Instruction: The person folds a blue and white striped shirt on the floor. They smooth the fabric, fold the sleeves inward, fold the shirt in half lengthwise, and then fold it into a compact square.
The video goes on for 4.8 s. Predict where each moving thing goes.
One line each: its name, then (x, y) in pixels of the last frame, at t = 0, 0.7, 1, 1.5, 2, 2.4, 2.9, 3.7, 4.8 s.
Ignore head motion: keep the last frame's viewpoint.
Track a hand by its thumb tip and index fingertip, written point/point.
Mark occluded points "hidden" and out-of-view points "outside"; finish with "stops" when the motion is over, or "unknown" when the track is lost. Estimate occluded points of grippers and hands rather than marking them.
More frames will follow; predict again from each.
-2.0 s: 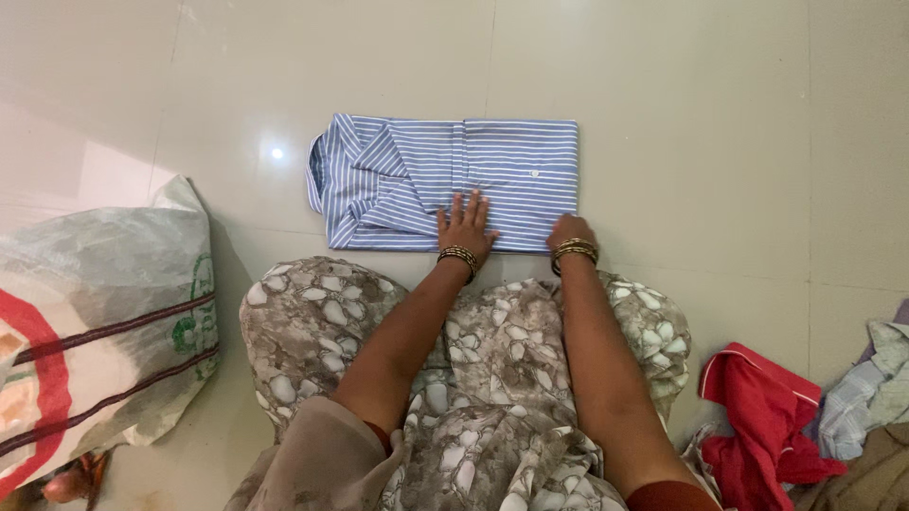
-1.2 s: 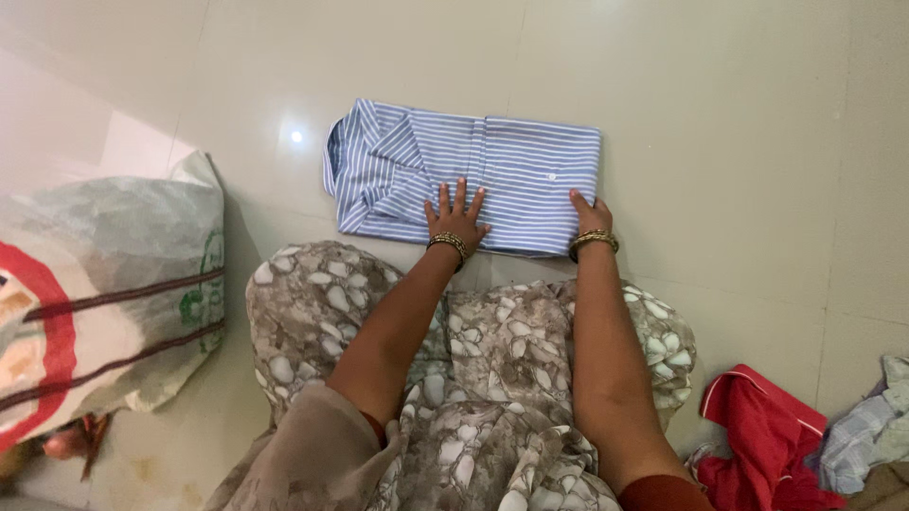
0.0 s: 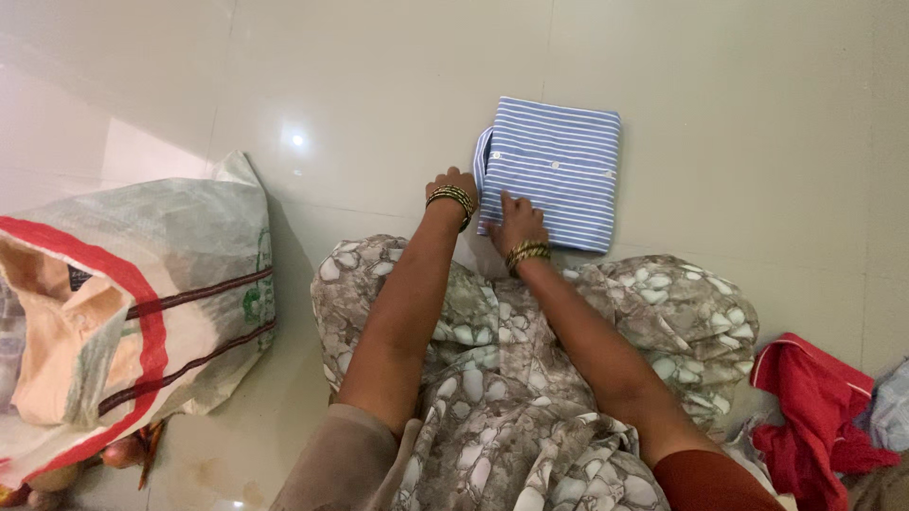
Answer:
blue and white striped shirt: (551, 175) (539, 164) (541, 176) (545, 169) (538, 175) (535, 171) (536, 160) stops
left hand: (471, 193)/(469, 180) (532, 239)/(528, 226) (486, 190)/(472, 177) (492, 181)/(476, 176) (484, 218)/(477, 211) (478, 222)/(461, 205) (523, 141)/(520, 119) (500, 137)/(485, 109) (516, 166)/(501, 136)
right hand: (485, 227)/(507, 195) (569, 240)/(567, 226) (581, 230)/(600, 214) (594, 215)/(608, 202) (602, 218)/(603, 206) (595, 190)/(595, 173) (530, 131)/(538, 113) (576, 140)/(604, 116) (565, 168)/(582, 143)

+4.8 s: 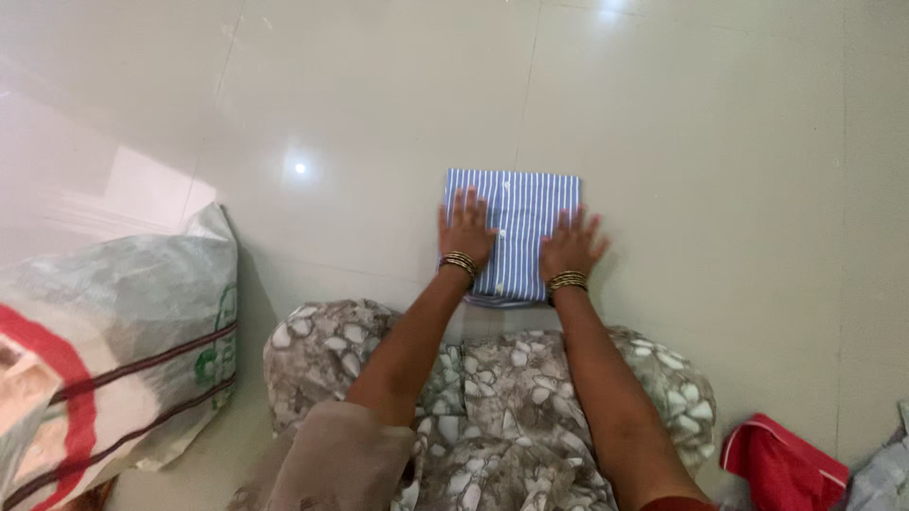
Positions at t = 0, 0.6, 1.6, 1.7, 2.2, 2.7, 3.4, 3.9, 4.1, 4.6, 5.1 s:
left hand: (496, 232)/(483, 201) (470, 268)/(453, 236) (498, 292)/(493, 249) (496, 290)/(485, 246) (491, 266)/(484, 233) (490, 264)/(483, 229) (486, 255)/(472, 224) (455, 238)/(430, 215) (490, 235)/(472, 204) (500, 252)/(489, 219) (488, 291)/(484, 257)
right hand: (546, 235)/(563, 212) (553, 267)/(579, 244) (496, 288)/(511, 255) (505, 283)/(524, 251) (509, 270)/(513, 240) (499, 270)/(507, 238) (504, 268)/(517, 238) (558, 252)/(586, 233) (525, 246)/(534, 218) (500, 254)/(506, 226) (498, 284)/(509, 252)

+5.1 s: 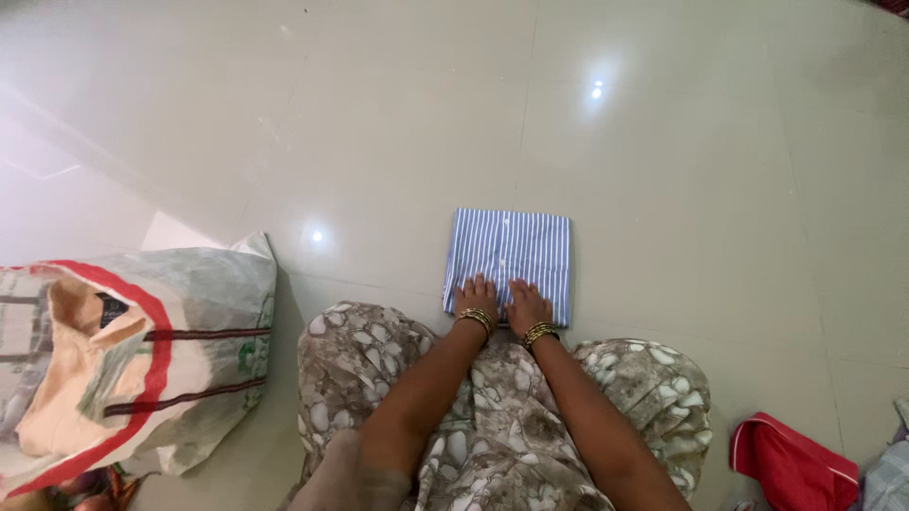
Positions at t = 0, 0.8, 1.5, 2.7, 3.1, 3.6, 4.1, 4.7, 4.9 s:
left hand: (495, 307)/(490, 277) (492, 336)/(504, 299) (487, 333)/(489, 299) (490, 311)/(489, 304) (504, 314)/(509, 304) (503, 319)/(507, 293) (493, 280)/(505, 278) (515, 322)/(510, 292) (507, 343)/(504, 306)
right hand: (504, 300)/(512, 271) (535, 293)/(519, 291) (488, 322)/(485, 302) (503, 304)/(498, 287) (507, 297)/(496, 286) (501, 289)/(497, 276) (507, 295)/(502, 274) (523, 277)/(543, 237) (534, 256)/(561, 221)

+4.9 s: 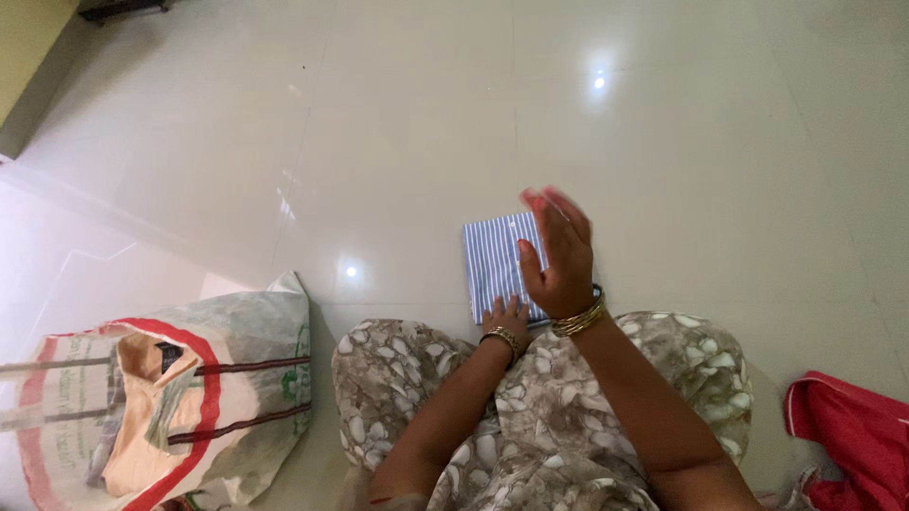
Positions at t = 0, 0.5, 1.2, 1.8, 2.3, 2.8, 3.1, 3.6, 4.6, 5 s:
left hand: (533, 337)/(526, 302) (522, 344)/(518, 305) (527, 341)/(516, 304) (521, 341)/(517, 298) (518, 258)/(511, 259) (528, 255)/(513, 236) (527, 248)/(508, 225) (486, 257)/(472, 238) (520, 278)/(508, 258) (519, 282)/(509, 261)
right hand: (532, 239)/(548, 199) (525, 336)/(518, 302) (521, 334)/(517, 301) (523, 330)/(517, 298) (541, 264)/(543, 252) (518, 259)/(522, 233) (515, 251)/(517, 227) (562, 250)/(580, 230) (525, 278)/(529, 259) (527, 281)/(530, 263)

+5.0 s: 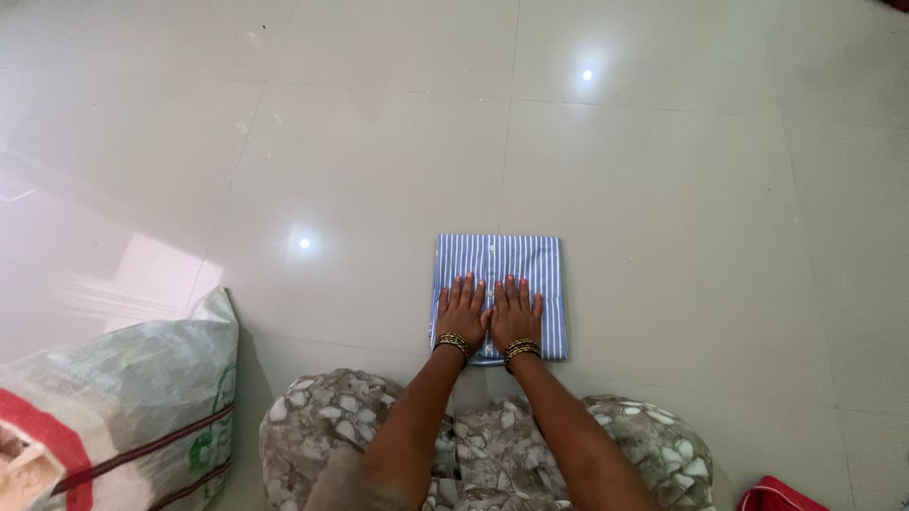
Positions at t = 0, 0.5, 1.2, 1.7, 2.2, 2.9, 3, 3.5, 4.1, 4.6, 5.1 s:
left hand: (488, 309)/(479, 282) (501, 276)/(509, 271) (513, 298)/(514, 291) (495, 363)/(505, 317) unknown
right hand: (496, 308)/(502, 285) (506, 303)/(499, 281) (506, 304)/(502, 284) (514, 346)/(515, 307) (510, 349)/(514, 309) (508, 350)/(514, 309) (510, 350)/(514, 309) (511, 349)/(514, 309) (510, 317)/(507, 297) (500, 313)/(507, 289) (538, 301)/(556, 278)

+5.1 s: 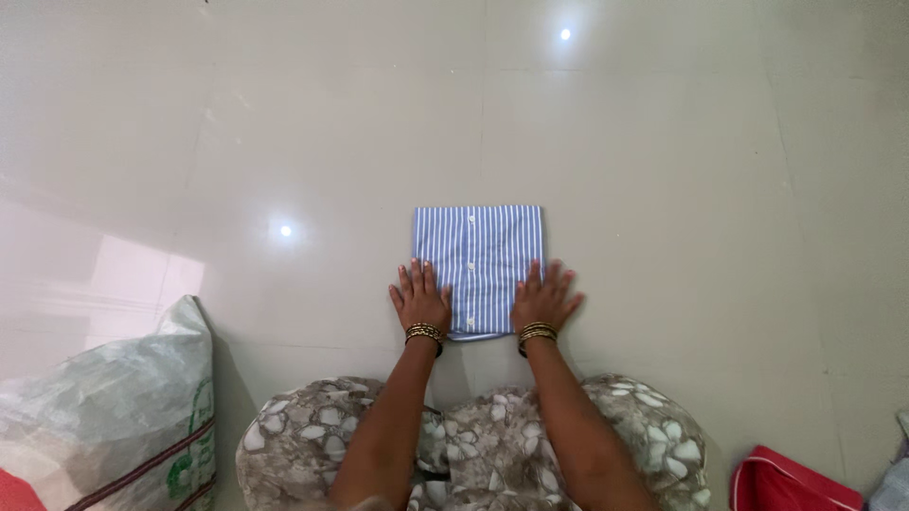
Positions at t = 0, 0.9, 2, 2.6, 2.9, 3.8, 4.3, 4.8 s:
blue and white striped shirt: (480, 270) (480, 270) (480, 270) (476, 317) (504, 371) (476, 278) (480, 288) (480, 288)
left hand: (447, 286)/(426, 262) (468, 232)/(455, 209) (460, 337)/(456, 305) (459, 346)/(469, 333) (466, 323)/(472, 305) (449, 312)/(452, 280) (448, 286)/(426, 257) (445, 305)/(419, 281)
right hand: (519, 284)/(536, 258) (475, 232)/(481, 209) (503, 324)/(519, 293) (533, 331)/(521, 319) (541, 341)/(545, 327) (472, 309)/(482, 280) (501, 286)/(509, 260) (513, 302)/(534, 279)

